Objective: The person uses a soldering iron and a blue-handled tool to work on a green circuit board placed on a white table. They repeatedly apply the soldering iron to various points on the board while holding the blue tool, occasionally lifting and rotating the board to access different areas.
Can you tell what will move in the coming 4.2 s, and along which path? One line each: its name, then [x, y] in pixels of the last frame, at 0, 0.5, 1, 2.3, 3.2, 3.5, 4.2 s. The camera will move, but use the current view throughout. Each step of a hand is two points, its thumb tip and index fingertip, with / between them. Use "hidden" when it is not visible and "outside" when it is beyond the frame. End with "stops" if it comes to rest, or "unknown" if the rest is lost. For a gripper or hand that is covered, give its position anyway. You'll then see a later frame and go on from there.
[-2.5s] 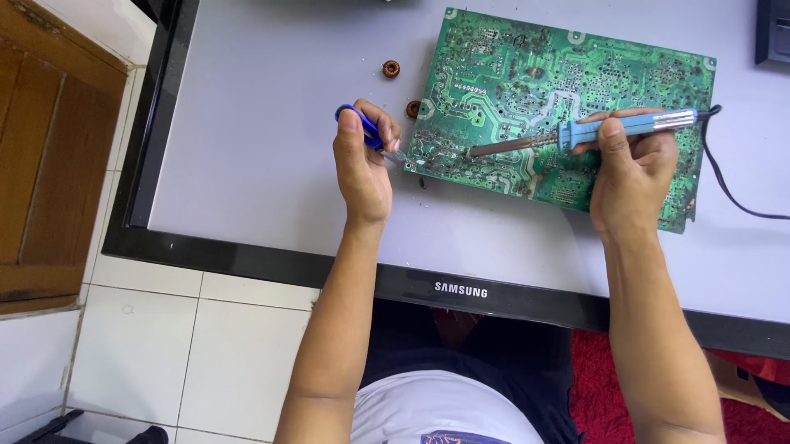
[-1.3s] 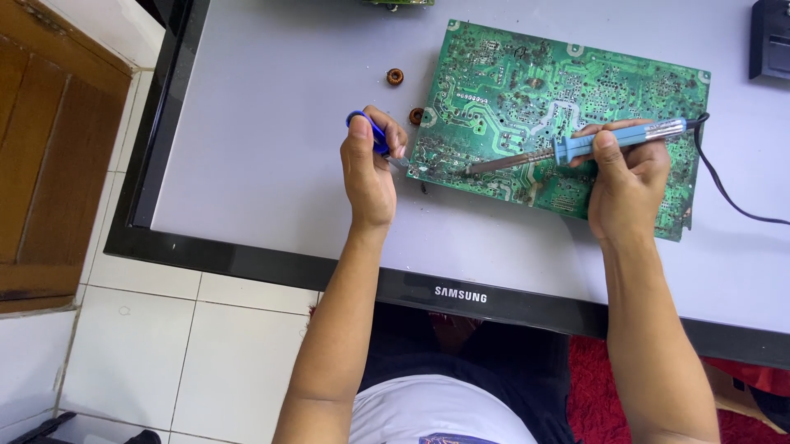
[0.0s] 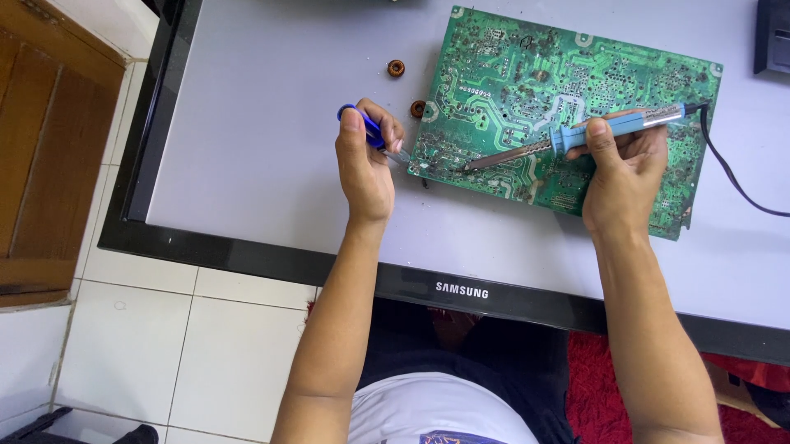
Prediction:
light blue soldering iron: [573, 137] [574, 129] [582, 139] [573, 146] [575, 157] [575, 160] [575, 147]
left hand: [352, 113]/[385, 140] [355, 116]/[390, 143] [365, 121]/[396, 149] [362, 125]/[394, 150] [364, 117]/[393, 145] [376, 120]/[399, 147] [370, 120]/[397, 149]
right hand: [596, 118]/[613, 121] [597, 104]/[618, 108] [608, 124]/[619, 123] [595, 139]/[606, 132] [605, 162]/[615, 152] [609, 165]/[614, 155] [602, 128]/[608, 132]

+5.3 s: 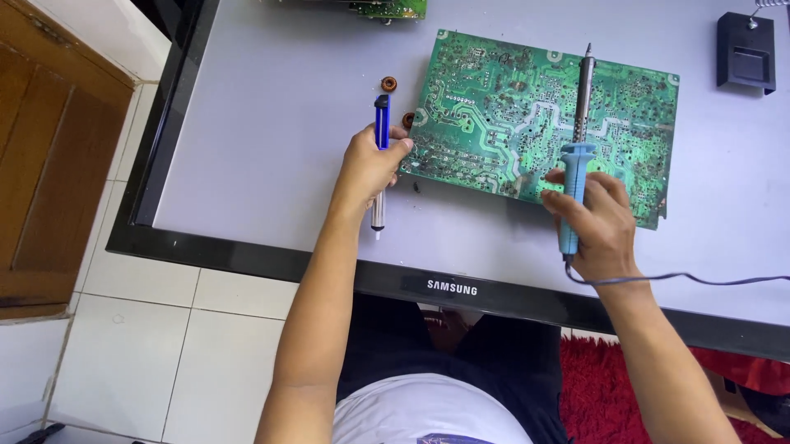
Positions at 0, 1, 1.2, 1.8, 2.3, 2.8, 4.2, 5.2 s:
light blue soldering iron: [576, 158] [654, 96] [681, 68] [707, 15] [702, 34] outside [717, 11] [662, 17]
blue and silver desoldering pump: [380, 164] [395, 116] [392, 102] [452, 122] [473, 123] [469, 118] [467, 75] [384, 83]
large green circuit board: [539, 127] [569, 106] [577, 107] [586, 91] [585, 101] [599, 93] [613, 114] [589, 84]
left hand: [408, 142]/[403, 138] [434, 84]/[426, 73] [434, 55]/[421, 56] [488, 74]/[484, 78] [512, 76]/[508, 81] [509, 66]/[507, 71] [527, 94]/[482, 19] outside/[436, 35]
right hand: [552, 200]/[542, 196] [601, 135]/[609, 146] [632, 112]/[631, 124] [640, 72]/[662, 80] [657, 83]/[656, 95] [668, 36]/[675, 56] [645, 60]/[679, 59] [607, 12]/[630, 53]

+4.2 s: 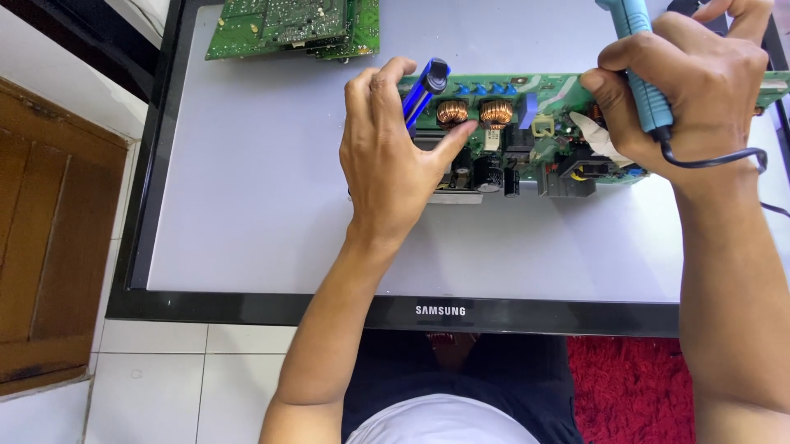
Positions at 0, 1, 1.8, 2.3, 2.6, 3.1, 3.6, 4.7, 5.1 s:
light blue soldering iron: [632, 25] [582, 37] [551, 157] [517, 197] [514, 202] [564, 148] [612, 135] [609, 179] [636, 170]
blue and silver desoldering pump: [407, 117] [328, 138] [354, 205] [355, 226] [357, 228] [306, 197] [349, 183] [351, 192] [302, 166]
large green circuit board: [558, 130] [527, 107] [509, 140] [501, 160] [500, 160] [492, 162] [490, 160] [493, 164] [497, 158]
left hand: [470, 124]/[408, 68] [336, 62]/[372, 84] [379, 179]/[389, 163] [375, 201]/[387, 194] [379, 205]/[390, 200] [326, 167]/[339, 162] [373, 160]/[377, 159] [378, 173]/[372, 168] [321, 122]/[325, 127]
right hand: [575, 78]/[608, 72] [531, 38]/[560, 74] [532, 188]/[532, 204] [514, 227]/[518, 240] [505, 236]/[514, 242] [624, 146]/[587, 143] [636, 163]/[650, 160] [649, 205]/[637, 179] [680, 191]/[665, 176]

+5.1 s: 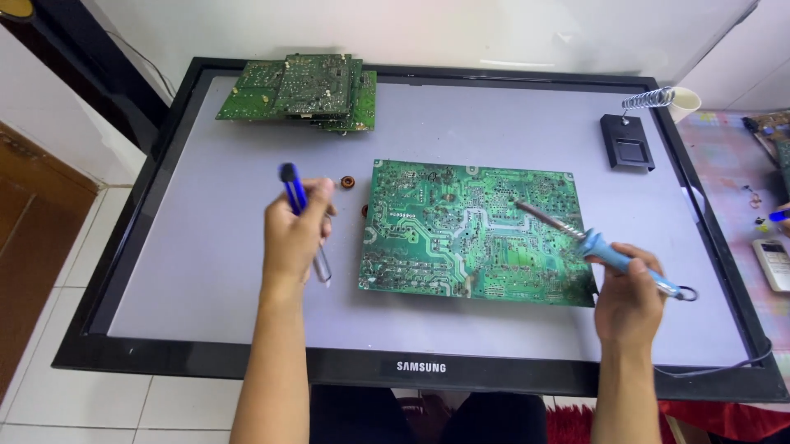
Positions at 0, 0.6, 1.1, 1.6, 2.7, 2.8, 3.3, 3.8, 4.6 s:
light blue soldering iron: [595, 244] [565, 224] [527, 233] [528, 252] [530, 253] [527, 252] [524, 251] [506, 235] [450, 202]
blue and silver desoldering pump: [305, 222] [311, 213] [340, 217] [340, 240] [349, 233] [329, 233] [333, 236] [355, 258] [350, 265]
left hand: [328, 185]/[329, 189] [283, 179]/[329, 204] [326, 188]/[353, 217] [327, 214]/[357, 244] [357, 224]/[375, 232] [336, 218]/[358, 230] [338, 225]/[360, 233] [365, 247]/[378, 252] [360, 252]/[374, 257]
right hand: [632, 264]/[618, 251] [608, 221]/[586, 224] [563, 214]/[544, 224] [567, 233]/[549, 242] [555, 244]/[544, 245] [555, 241]/[540, 244] [544, 246]/[535, 243] [512, 230]/[503, 228] [433, 194]/[450, 207]

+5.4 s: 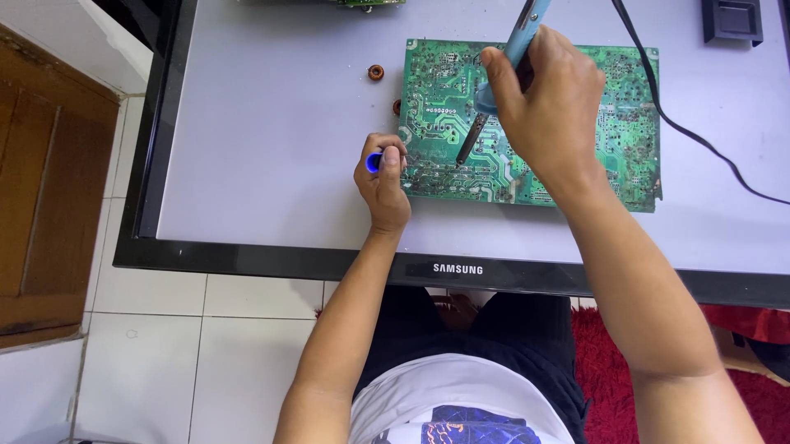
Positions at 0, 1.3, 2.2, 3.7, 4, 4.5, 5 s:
light blue soldering iron: [501, 74] [560, 107] [564, 113] [566, 112] [553, 108] [537, 116] [526, 125]
right hand: [490, 50]/[526, 78] [574, 81]/[574, 85] [586, 92]/[588, 96] [581, 87]/[589, 87] [555, 88]/[565, 86] [520, 112]/[535, 102] [508, 131]/[517, 116]

